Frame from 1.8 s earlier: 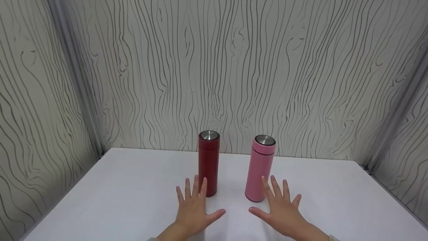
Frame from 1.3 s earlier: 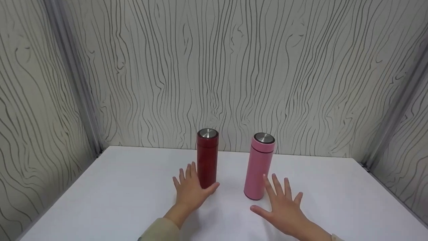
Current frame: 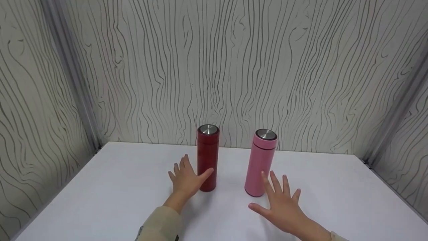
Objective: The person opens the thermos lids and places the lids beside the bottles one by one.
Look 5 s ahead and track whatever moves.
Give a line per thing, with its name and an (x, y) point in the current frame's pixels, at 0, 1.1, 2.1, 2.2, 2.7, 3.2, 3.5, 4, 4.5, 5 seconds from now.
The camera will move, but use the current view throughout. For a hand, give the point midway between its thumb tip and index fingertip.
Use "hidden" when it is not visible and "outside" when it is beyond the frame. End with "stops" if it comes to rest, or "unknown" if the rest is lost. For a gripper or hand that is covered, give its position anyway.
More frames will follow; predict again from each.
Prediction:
red thermos bottle: (207, 164) (207, 164) (207, 164) (208, 163) (207, 166) (206, 173) (208, 176) (213, 180) (224, 185) (231, 186)
red thermos lid: (208, 133) (208, 133) (208, 133) (208, 133) (211, 134) (214, 139) (222, 143) (234, 151) (249, 162) (259, 164)
left hand: (204, 168) (200, 167) (213, 163) (213, 163) (214, 164) (215, 170) (218, 174) (224, 180) (234, 187) (241, 190)

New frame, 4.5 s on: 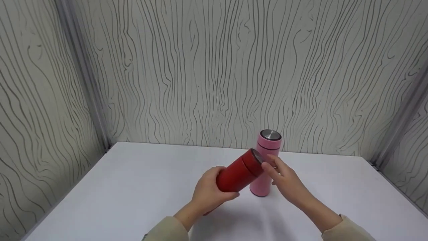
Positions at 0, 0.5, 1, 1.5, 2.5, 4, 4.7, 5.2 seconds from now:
red thermos lid: (254, 161) (263, 164) (263, 164) (263, 164) (265, 163) stops
left hand: (239, 187) (246, 189) stops

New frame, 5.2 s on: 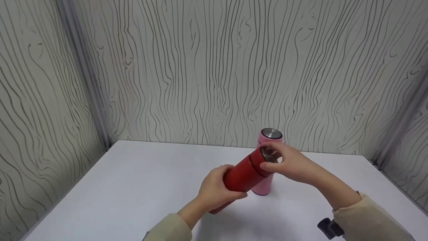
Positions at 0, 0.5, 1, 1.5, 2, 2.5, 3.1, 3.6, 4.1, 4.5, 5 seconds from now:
red thermos bottle: (236, 182) (235, 182) (235, 182) (234, 181) (235, 181) (234, 181) (234, 181) (235, 182) (234, 182) (235, 182) (228, 175)
red thermos lid: (265, 159) (264, 159) (264, 159) (263, 157) (264, 157) (264, 157) (264, 157) (264, 157) (264, 158) (264, 159) (273, 146)
left hand: (248, 186) (247, 186) (246, 186) (246, 184) (247, 185) (247, 185) (246, 185) (247, 185) (246, 185) (246, 186) (238, 176)
right hand: (265, 161) (265, 162) (262, 160) (262, 156) (264, 155) (263, 155) (263, 159) (263, 157) (263, 155) (262, 159) (277, 143)

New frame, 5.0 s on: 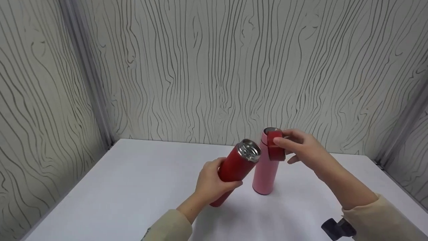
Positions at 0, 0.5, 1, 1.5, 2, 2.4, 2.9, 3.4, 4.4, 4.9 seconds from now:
red thermos bottle: (231, 174) (222, 165) (217, 163) stops
red thermos lid: (276, 145) (284, 151) (283, 155) (280, 157) (270, 164) (261, 176) (237, 194) (229, 200) (224, 209) (224, 209)
left hand: (240, 176) (229, 164) (223, 163) (222, 163) (218, 161) (204, 158) (196, 161) (192, 163) (193, 167) (197, 170)
right hand: (280, 143) (285, 154) (285, 158) (281, 162) (272, 168) (263, 180) (240, 200) (233, 207) (229, 212) (237, 205)

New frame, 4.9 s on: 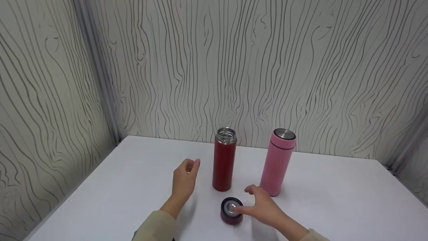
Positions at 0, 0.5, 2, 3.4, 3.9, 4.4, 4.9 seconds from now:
pink thermos bottle: (276, 168) (276, 168) (276, 168) (276, 168) (276, 167) (272, 166) (263, 167)
left hand: (205, 169) (215, 172) (257, 171) (283, 167) (283, 164) (281, 163) (274, 164)
right hand: (244, 206) (263, 202) (300, 199) (308, 203) (309, 202) (309, 200) (313, 185)

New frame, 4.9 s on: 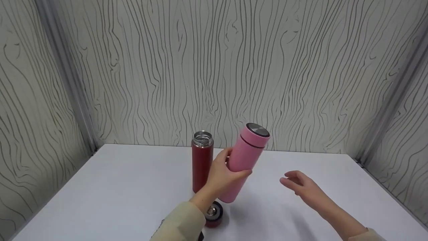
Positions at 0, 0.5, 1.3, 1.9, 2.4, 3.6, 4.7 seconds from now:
pink thermos bottle: (239, 168) (240, 172) (243, 175) stops
pink thermos lid: (255, 135) (266, 147) (271, 156) (273, 155) (270, 155) (271, 155) (274, 158)
left hand: (250, 164) (250, 171) (253, 178) (255, 179) (252, 179) (254, 178) (256, 180)
right hand: (287, 182) (284, 153) (270, 153) (272, 153) stops

